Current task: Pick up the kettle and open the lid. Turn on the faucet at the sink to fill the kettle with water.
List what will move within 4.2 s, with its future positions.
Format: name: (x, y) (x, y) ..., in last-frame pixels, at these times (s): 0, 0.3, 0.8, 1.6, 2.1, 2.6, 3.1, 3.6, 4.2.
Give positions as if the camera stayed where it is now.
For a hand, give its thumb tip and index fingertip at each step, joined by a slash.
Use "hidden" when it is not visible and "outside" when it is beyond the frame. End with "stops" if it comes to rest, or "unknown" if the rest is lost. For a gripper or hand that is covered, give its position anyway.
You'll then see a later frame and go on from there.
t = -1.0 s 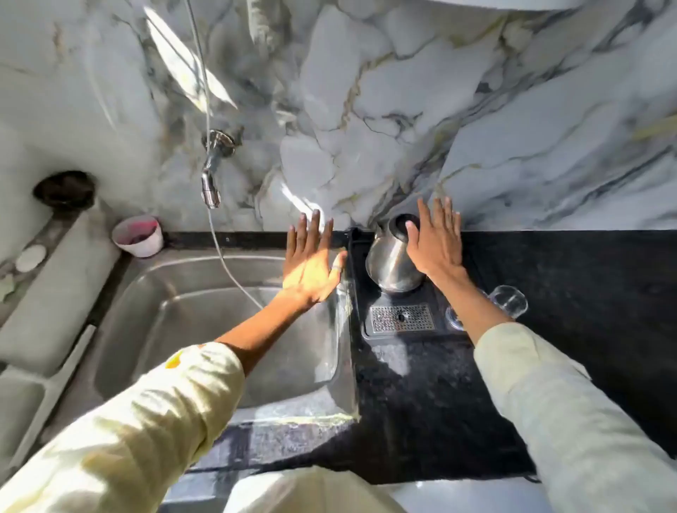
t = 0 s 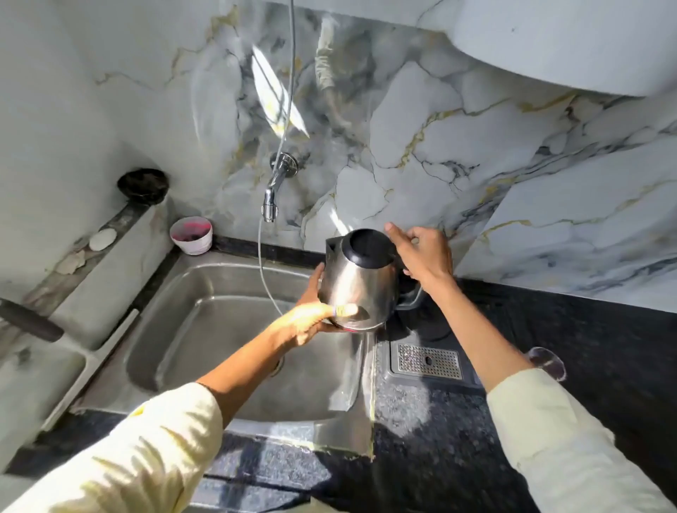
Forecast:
steel kettle with black hinged lid: (362, 283) (304, 287) (271, 289) (288, 281) (283, 270) (264, 257) (265, 254) (265, 267) (267, 265)
left hand: (359, 315)/(331, 265) (310, 322)/(283, 263) (268, 326)/(259, 268) (284, 315)/(270, 261) (274, 221)/(248, 202) (274, 208)/(263, 216) (251, 232)/(260, 208) (248, 231)/(260, 207) (250, 227)/(257, 202)
right hand: (385, 221)/(396, 249) (292, 251)/(340, 259) (311, 249)/(292, 240) (318, 289)/(327, 271) (293, 274)/(304, 272) (279, 258)/(289, 249) (280, 261)/(290, 249) (284, 276)/(295, 271) (281, 273)/(293, 271)

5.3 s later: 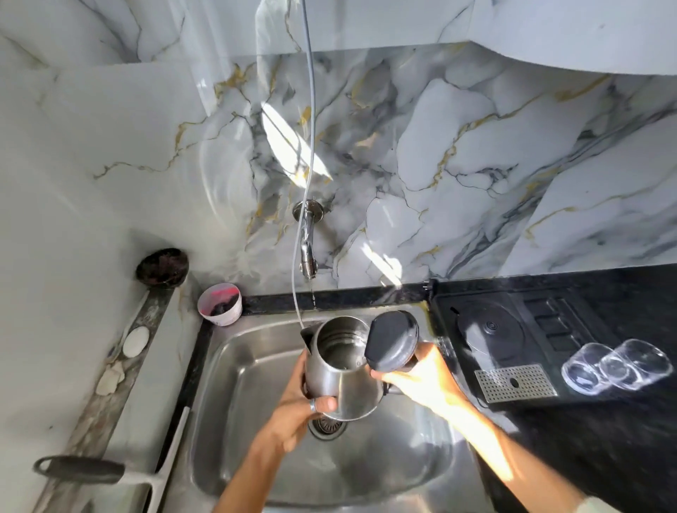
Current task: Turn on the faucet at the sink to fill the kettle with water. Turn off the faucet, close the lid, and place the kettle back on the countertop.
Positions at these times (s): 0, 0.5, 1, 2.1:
steel kettle with black hinged lid: hidden (394, 395) (443, 394) (520, 314)

